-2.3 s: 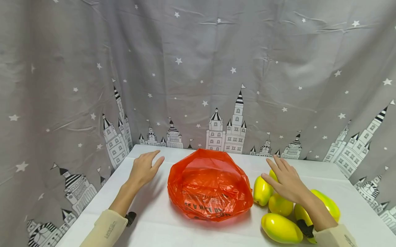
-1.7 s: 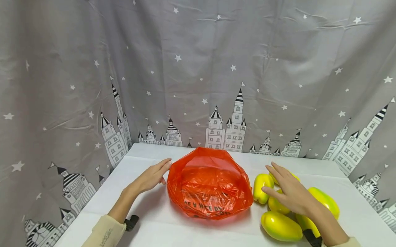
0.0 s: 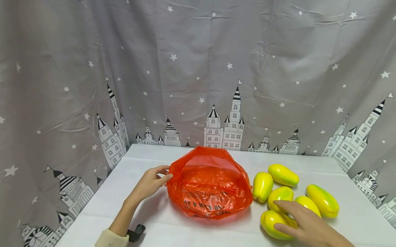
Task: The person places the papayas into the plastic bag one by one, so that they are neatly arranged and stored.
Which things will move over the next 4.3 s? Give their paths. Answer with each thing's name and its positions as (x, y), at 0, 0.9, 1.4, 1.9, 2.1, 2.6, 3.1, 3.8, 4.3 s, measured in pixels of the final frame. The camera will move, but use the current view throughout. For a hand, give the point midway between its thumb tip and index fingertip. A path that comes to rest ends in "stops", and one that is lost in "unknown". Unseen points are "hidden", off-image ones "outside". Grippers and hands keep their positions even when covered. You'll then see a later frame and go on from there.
yellow-green papaya: (280, 225) (280, 225) (280, 226) (275, 221) (273, 217) (271, 207) (261, 201) (239, 184) (221, 172)
right hand: (265, 213) (263, 222) (263, 220) (262, 217) (260, 213) (260, 205) (251, 199) (229, 182) (211, 171)

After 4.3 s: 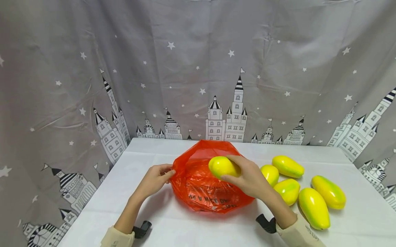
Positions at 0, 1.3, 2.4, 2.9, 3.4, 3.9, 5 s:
yellow-green papaya: (225, 168) (199, 161) (199, 164) (200, 163) (200, 163) (200, 163) (202, 161)
right hand: (214, 166) (190, 161) (188, 163) (190, 163) (189, 163) (189, 160) (194, 164)

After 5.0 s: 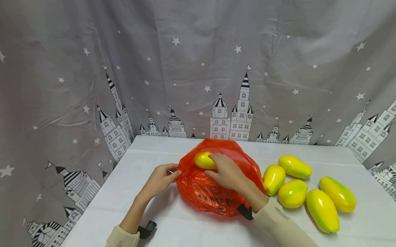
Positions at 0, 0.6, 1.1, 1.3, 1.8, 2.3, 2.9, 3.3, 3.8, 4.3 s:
right hand: (199, 163) (209, 171) (221, 181) (226, 182) (242, 184) (258, 189) (279, 189) (279, 189) (279, 193) (280, 192)

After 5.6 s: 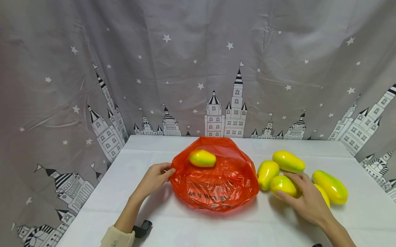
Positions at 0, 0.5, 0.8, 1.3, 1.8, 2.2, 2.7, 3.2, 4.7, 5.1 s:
yellow-green papaya: (285, 187) (286, 189) (285, 189) (280, 188) (270, 184) (257, 180) (242, 176) (233, 176) (201, 169) (198, 167)
right hand: (271, 182) (271, 183) (269, 183) (265, 181) (255, 178) (242, 175) (226, 171) (217, 172) (188, 165) (186, 163)

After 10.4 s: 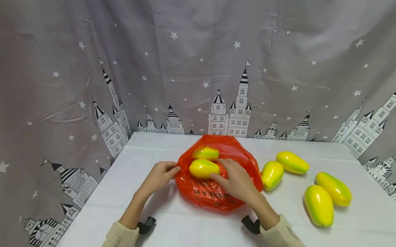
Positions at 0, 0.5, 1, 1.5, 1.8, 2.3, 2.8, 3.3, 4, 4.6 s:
right hand: (206, 168) (219, 172) (235, 172) (244, 173) (252, 170) (259, 167) (261, 165) (259, 167) (257, 171) (259, 173)

